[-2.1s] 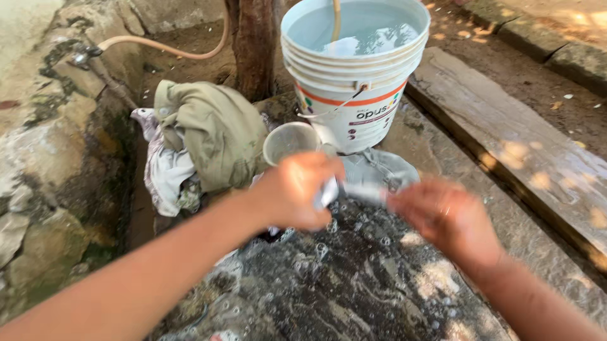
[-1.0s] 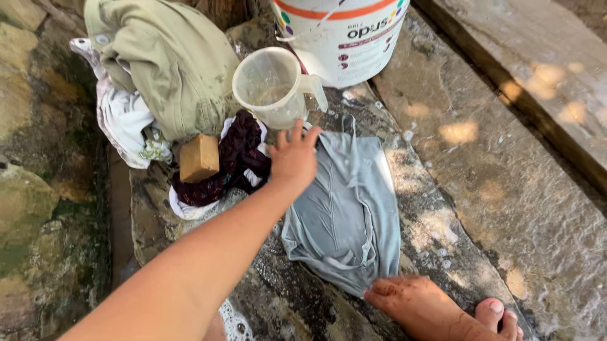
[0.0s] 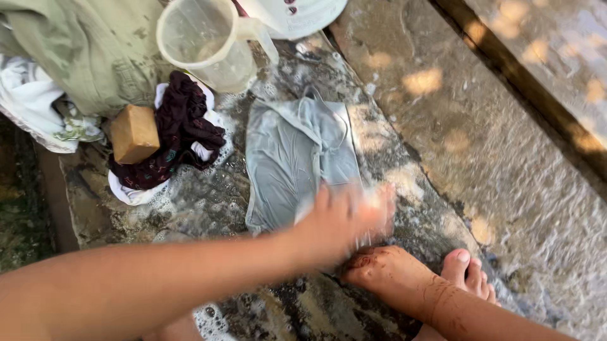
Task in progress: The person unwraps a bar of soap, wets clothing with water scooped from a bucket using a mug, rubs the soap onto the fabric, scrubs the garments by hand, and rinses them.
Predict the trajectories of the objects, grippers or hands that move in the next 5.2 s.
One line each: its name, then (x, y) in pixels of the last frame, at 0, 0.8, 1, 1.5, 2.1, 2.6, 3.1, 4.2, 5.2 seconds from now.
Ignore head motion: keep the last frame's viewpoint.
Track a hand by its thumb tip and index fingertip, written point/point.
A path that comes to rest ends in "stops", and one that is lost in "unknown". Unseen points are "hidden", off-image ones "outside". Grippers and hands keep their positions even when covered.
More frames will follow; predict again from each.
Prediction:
grey-blue garment: (302, 166) (306, 160) (311, 181) (314, 179) (300, 181) (301, 192) (303, 192) (299, 190) (302, 182)
white oval scrub brush: (343, 208) (304, 163) (295, 152) (270, 123) (271, 94) (297, 121) (288, 96) (302, 138) (274, 87)
left hand: (350, 183)/(359, 154) (303, 152)/(314, 122) (277, 122)/(295, 98) (280, 141)/(267, 92) (288, 127)/(312, 87) (299, 134)/(323, 117) (301, 129)/(316, 117) (293, 104)/(285, 86) (299, 118)/(302, 63)
right hand: (366, 284)/(352, 282) (361, 289)/(353, 286) (363, 290)/(356, 286) (328, 124)/(340, 107) (330, 193)/(318, 168) (330, 191)/(323, 172) (331, 189)/(325, 174) (333, 192)/(327, 180) (327, 154)/(335, 123)

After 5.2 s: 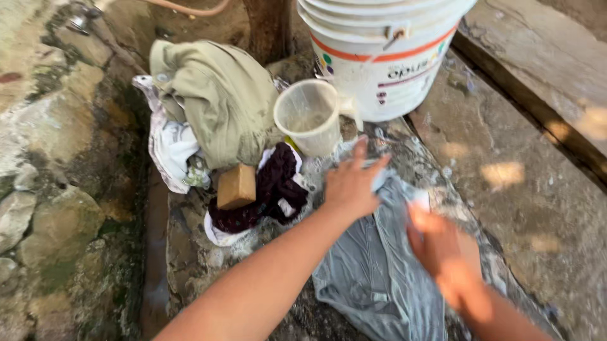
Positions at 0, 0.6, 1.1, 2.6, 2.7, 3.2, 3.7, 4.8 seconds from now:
grey-blue garment: (377, 251) (395, 163) (386, 226) (386, 240) (388, 244) (378, 253) (378, 248) (379, 241)
white oval scrub brush: (358, 161) (341, 96) (312, 295) (313, 172) (342, 165) (327, 183) (349, 187) (351, 184)
left hand: (378, 189)/(387, 144) (354, 118)/(369, 42) (323, 316)/(368, 292) (344, 170)/(351, 150) (357, 183)/(370, 163) (335, 199)/(356, 163) (352, 177)/(334, 167) (342, 198)/(364, 167)
right hand: (404, 227)/(414, 199) (433, 102)/(445, 95) (413, 314)/(402, 298) (387, 268)/(399, 228) (384, 265)/(397, 225) (389, 224)/(388, 200) (393, 227)/(396, 204) (359, 209)/(377, 173)

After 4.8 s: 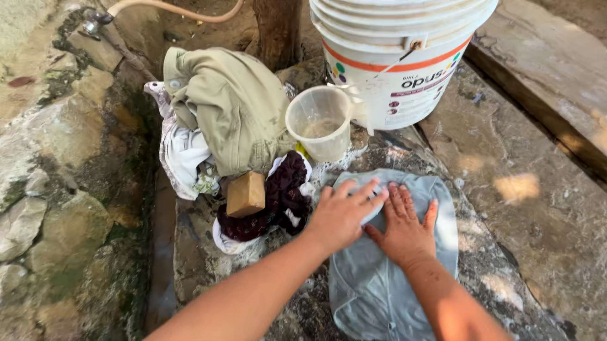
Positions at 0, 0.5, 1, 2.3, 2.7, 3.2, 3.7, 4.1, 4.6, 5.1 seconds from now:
grey-blue garment: (387, 258) (385, 259) (391, 253) (393, 256) (392, 256) (395, 260) (392, 259) (392, 259) (388, 276) (386, 273)
white oval scrub brush: (360, 201) (361, 192) (358, 169) (345, 195) (345, 197) (334, 198) (369, 193) (352, 192) (349, 194) (413, 204)
left hand: (351, 213)/(374, 184) (366, 199)/(382, 183) (368, 186)/(388, 169) (335, 217)/(361, 194) (331, 218)/(361, 198) (321, 213)/(349, 197) (350, 218)/(374, 194) (343, 217)/(363, 193) (359, 216)/(370, 192) (396, 209)/(406, 177)
right hand: (367, 225)/(386, 190) (363, 232)/(394, 185) (365, 236)/(396, 188) (366, 241)/(399, 191) (366, 240)/(398, 190) (368, 241)/(400, 192) (367, 242)/(399, 192) (366, 242)/(398, 192) (380, 282)/(397, 242) (383, 285)/(428, 250)

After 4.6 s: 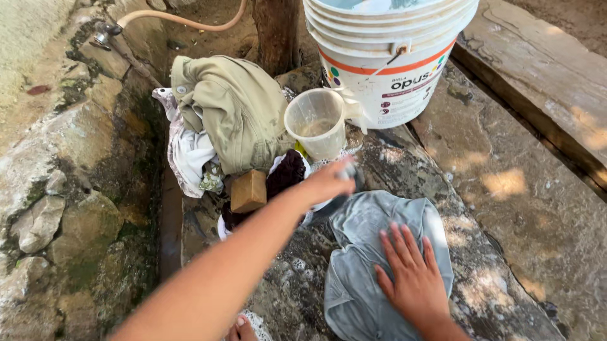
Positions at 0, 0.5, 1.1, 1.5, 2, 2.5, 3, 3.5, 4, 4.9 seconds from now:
grey-blue garment: (379, 263) (377, 260) (375, 255) (375, 250) (402, 234) (401, 234) (402, 230) (392, 242) (436, 216) (447, 163)
white oval scrub brush: (334, 182) (391, 185) (294, 243) stops
left hand: (350, 207)/(359, 183) (385, 198)/(393, 167) (345, 222)/(342, 192) (374, 199)/(384, 204) (401, 216)/(396, 214) (396, 208)/(396, 203) (401, 225)/(399, 217) (390, 235)/(388, 216) (449, 228)/(452, 220) (386, 152)/(378, 104)
right hand: (372, 270)/(387, 230) (375, 271)/(416, 236) (379, 258)/(422, 229) (405, 212)/(403, 218) (405, 225)/(405, 226) (401, 227)/(402, 221) (408, 226)/(413, 215) (401, 226)/(399, 223) (426, 199)/(400, 196) (438, 152)/(435, 110)

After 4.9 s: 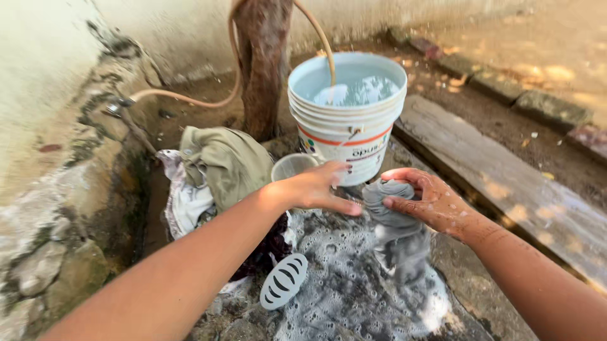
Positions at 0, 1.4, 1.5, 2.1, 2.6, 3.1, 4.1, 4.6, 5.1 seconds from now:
grey-blue garment: (394, 213) (372, 182) (366, 218) (368, 249) (358, 228) (349, 190) (343, 223) (383, 268) (382, 271)
translucent plastic mug: (294, 170) (294, 170) (294, 170) (327, 187) (333, 96) (327, 78) (358, 47) (333, 211) (336, 209)
left hand: (356, 205)/(350, 176) (326, 188)/(333, 182) (321, 231)/(327, 229) (310, 205)/(306, 173) (313, 138)/(330, 103) (360, 93)/(361, 60) (326, 31)/(332, 35) (319, 197)/(332, 190) (328, 199)/(339, 187)
right hand: (388, 206)/(384, 181) (417, 177)/(401, 171) (416, 242)/(399, 234) (336, 268)/(340, 235) (362, 205)/(364, 199) (376, 108)/(383, 100) (354, 212)/(363, 193) (342, 280)/(348, 257) (335, 276)/(345, 251)

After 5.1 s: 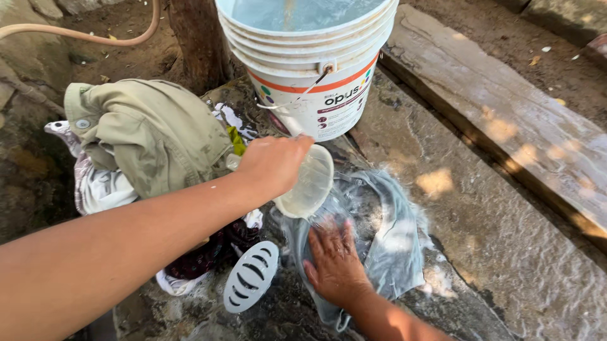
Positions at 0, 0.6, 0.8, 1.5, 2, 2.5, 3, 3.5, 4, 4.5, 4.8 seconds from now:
grey-blue garment: (365, 242) (357, 244) (354, 211) (319, 188) (296, 171) (349, 213) (362, 234) (360, 220) (358, 216) (360, 205) (358, 216)
translucent plastic mug: (300, 180) (267, 123) (264, 74) (340, 10) outside (299, 88) (292, 169) (250, 155) stops
left hand: (290, 164)/(304, 146) (320, 150)/(328, 137) (266, 71)/(279, 55) (340, 46)/(348, 15) outside (256, 67)/(268, 42) (275, 165)/(286, 134) (300, 211)/(296, 176) (355, 195)/(352, 179) (360, 189)/(380, 186) (353, 183)/(371, 180)
right hand: (310, 253)/(320, 220) (317, 247)/(323, 214) (324, 204)/(334, 194) (354, 23)/outside (349, 34)/(380, 8) (319, 250)/(321, 225) (338, 264)/(326, 244) (372, 267)/(370, 243) (403, 241)/(399, 216) (356, 200)/(372, 187) (338, 247)/(370, 190)

